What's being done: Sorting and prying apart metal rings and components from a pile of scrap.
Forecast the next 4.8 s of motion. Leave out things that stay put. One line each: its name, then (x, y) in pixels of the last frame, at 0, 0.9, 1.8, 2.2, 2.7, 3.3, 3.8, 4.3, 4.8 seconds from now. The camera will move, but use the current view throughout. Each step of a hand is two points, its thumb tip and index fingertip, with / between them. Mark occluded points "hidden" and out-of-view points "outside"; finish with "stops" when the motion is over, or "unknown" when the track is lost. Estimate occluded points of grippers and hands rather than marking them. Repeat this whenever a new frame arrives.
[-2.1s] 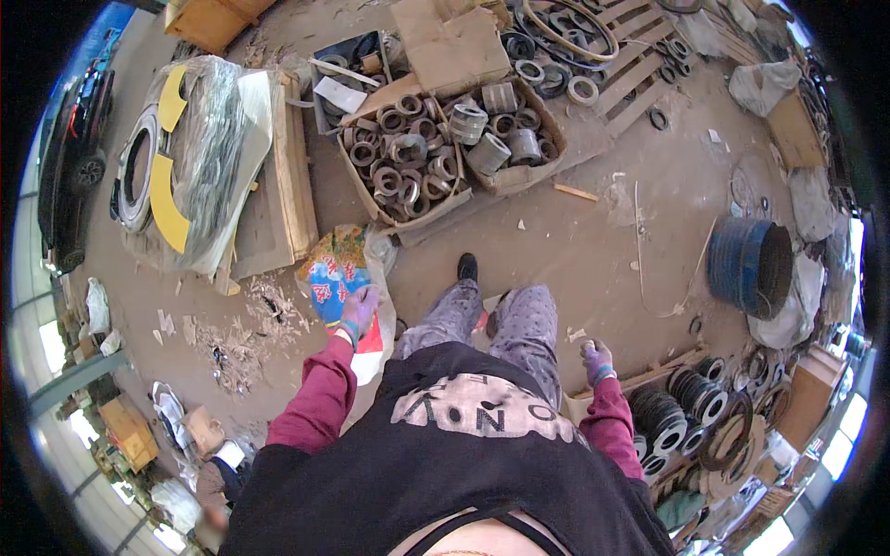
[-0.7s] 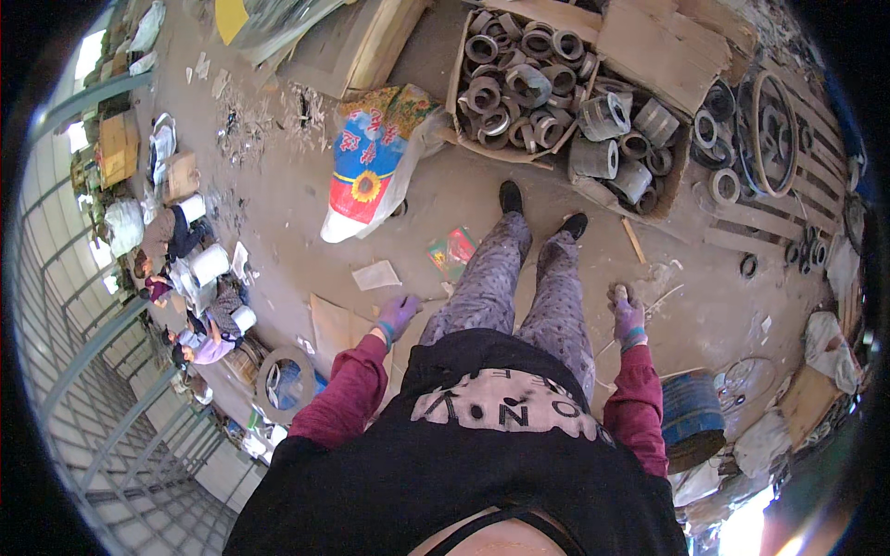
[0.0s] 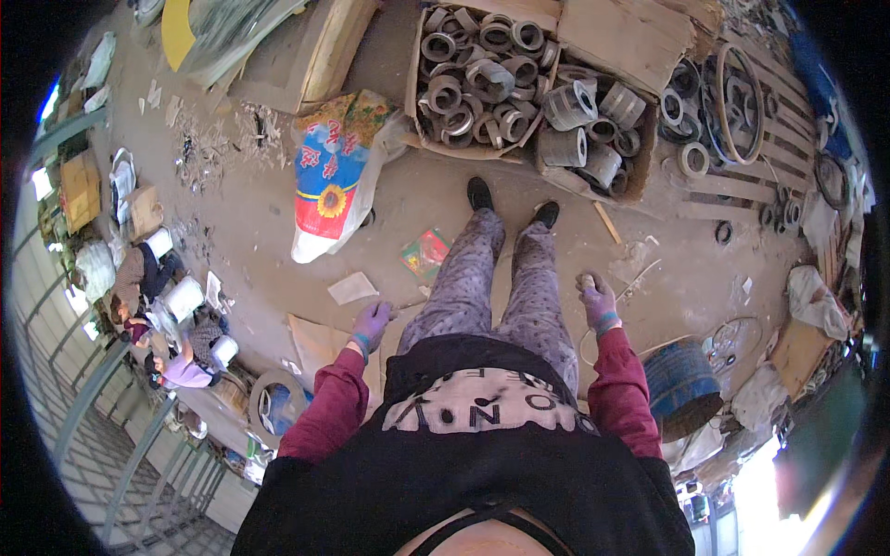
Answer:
plastic-wrapped stack of metal rings: (570, 106) (570, 106) (570, 106) (568, 109) (568, 110) (573, 112) (563, 113) (563, 134) (621, 231)
left hand: (389, 304)/(391, 309) (391, 300)/(397, 304) (442, 309)/(444, 312) (422, 328)/(426, 333) (414, 325)/(421, 330) (415, 323)/(419, 325) (417, 311)/(420, 319) (405, 322)/(406, 326) (429, 357)/(432, 356)
right hand: (584, 278)/(581, 275) (586, 268)/(590, 261) (570, 167)/(586, 145) (566, 114)/(585, 103) (566, 111)/(583, 106) (563, 118)/(582, 122) (554, 127)/(564, 121) (560, 132)/(568, 136) (610, 230)/(620, 226)

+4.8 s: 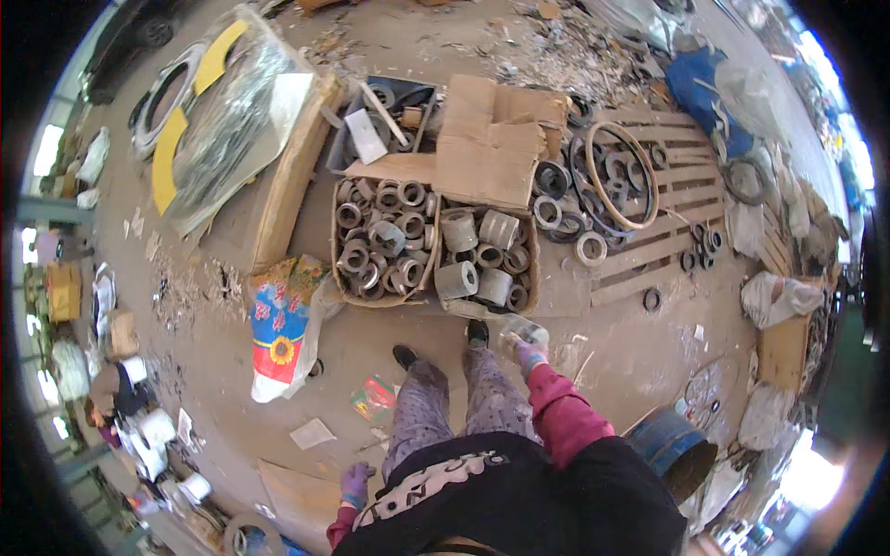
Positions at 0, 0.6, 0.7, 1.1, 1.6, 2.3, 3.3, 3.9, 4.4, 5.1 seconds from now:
plastic-wrapped stack of metal rings: (524, 336) (543, 350) (522, 344) (395, 337) (253, 377) hidden (155, 404) hidden hidden hidden
left hand: (362, 463)/(368, 465) (375, 490)/(382, 488) (370, 509)/(376, 506) (341, 528)/(347, 522) (358, 517)/(366, 515) (246, 506)/(252, 503) (258, 489)/(263, 487) (202, 472)/(207, 470) (167, 434)/(171, 435) (117, 373)/(121, 375)
right hand: (512, 338)/(524, 332) (478, 343)/(481, 334) (483, 348)/(482, 341) (385, 342)/(382, 343) (241, 421)/(245, 424) (202, 459)/(208, 460) (174, 443)/(182, 444) unknown

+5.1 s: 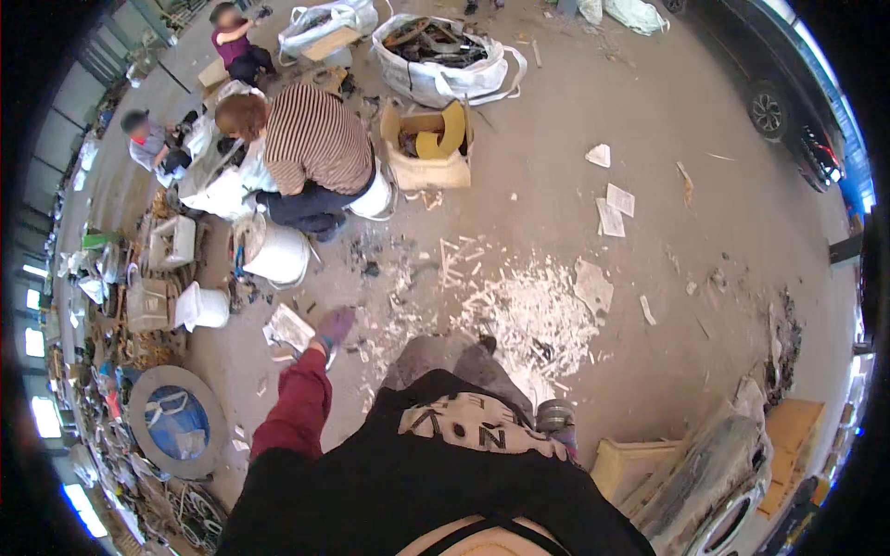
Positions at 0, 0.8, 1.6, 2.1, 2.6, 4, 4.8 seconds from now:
left hand: (350, 312)/(351, 317) (456, 137)/(452, 142) (502, 120)/(498, 123) (552, 38)/(550, 44) (549, 65)/(550, 71) (541, 25)/(545, 30) (496, 28)/(500, 32)

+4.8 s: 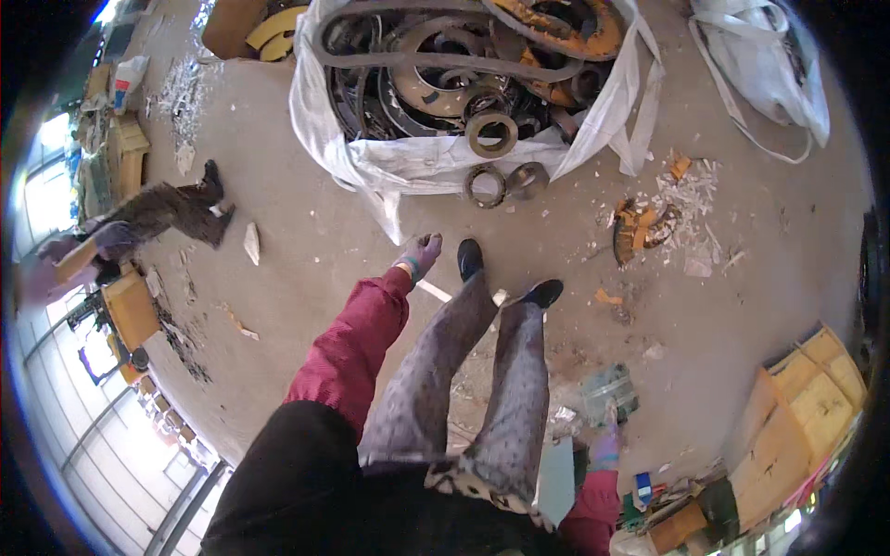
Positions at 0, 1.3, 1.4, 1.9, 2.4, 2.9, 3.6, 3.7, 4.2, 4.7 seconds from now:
plastic-wrapped stack of metal rings: (608, 393) (621, 376) (627, 386) (677, 380) (731, 368) (817, 267) hidden hidden hidden hidden
white bulk bag of scrap rings with an orange disc: (466, 83) (456, 63) stops
left hand: (438, 237)/(437, 243) (408, 176)/(430, 190) (418, 175)/(444, 192) (348, 289)/(361, 303) (480, 264)/(483, 286) outside outside outside outside outside
right hand: (590, 430)/(603, 408) (612, 413)/(620, 391) (617, 428)/(633, 405) (694, 408)/(695, 394) (774, 378)/(761, 365) (856, 248)/(842, 243) unknown

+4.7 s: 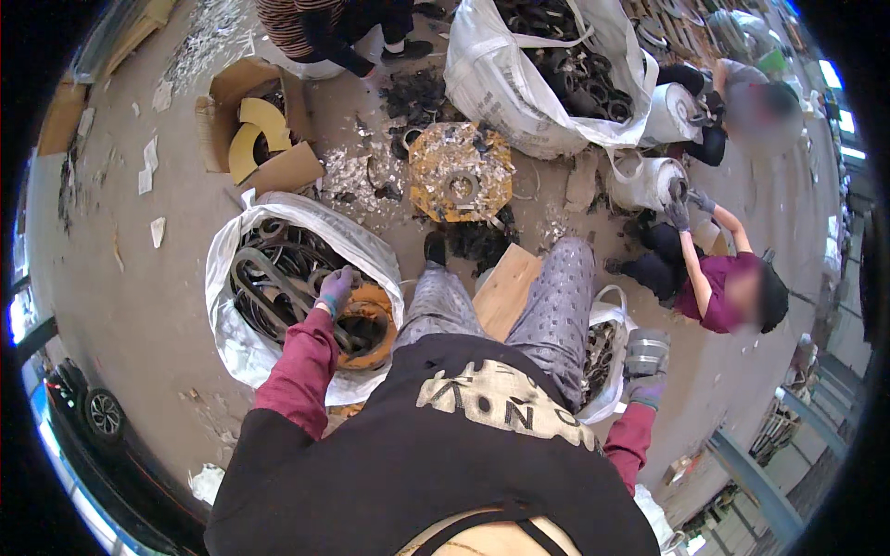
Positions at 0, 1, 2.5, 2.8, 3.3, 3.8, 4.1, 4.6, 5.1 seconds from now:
plastic-wrapped stack of metal rings: (647, 356) (572, 197) hidden hidden hidden (564, 192) stops
single grey metal ring: (460, 186) (460, 186) (460, 186) (460, 186) (462, 178) (587, 173) (587, 207) (581, 198) (594, 179)
left hand: (348, 266)/(358, 276) (467, 216)/(475, 227) (460, 219)/(464, 219) (461, 227)/(466, 226) (459, 231)/(466, 230) (457, 230)/(463, 231) (448, 234)/(452, 234) (449, 240)/(453, 242) (451, 240)/(455, 243)
right hand: (661, 356)/(650, 345) (575, 207)/(584, 208) (563, 156)/(564, 149) (467, 202)/(464, 186) (463, 185)/(461, 177) (596, 176)/(591, 167) (586, 203)/(585, 198) (572, 214)/(576, 203) (583, 198)/(591, 187)

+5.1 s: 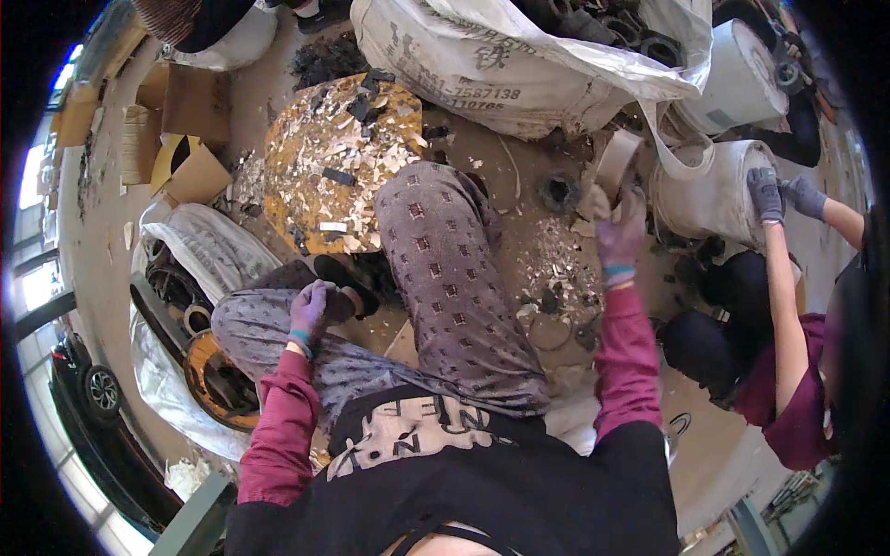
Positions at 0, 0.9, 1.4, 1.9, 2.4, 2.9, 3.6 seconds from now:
single grey metal ring: (617, 164) (567, 234) (569, 231) (593, 229) (573, 219) (571, 229) (601, 189)
left hand: (321, 282)/(333, 286) (330, 281)/(341, 284) (332, 281)/(343, 287) (341, 279)/(349, 284) stops
right hand: (596, 207)/(613, 183) (565, 240)/(572, 225) (565, 252)/(572, 231) (609, 225)/(619, 209) (580, 238)/(593, 229) (563, 245)/(576, 227) (600, 208)/(613, 203)

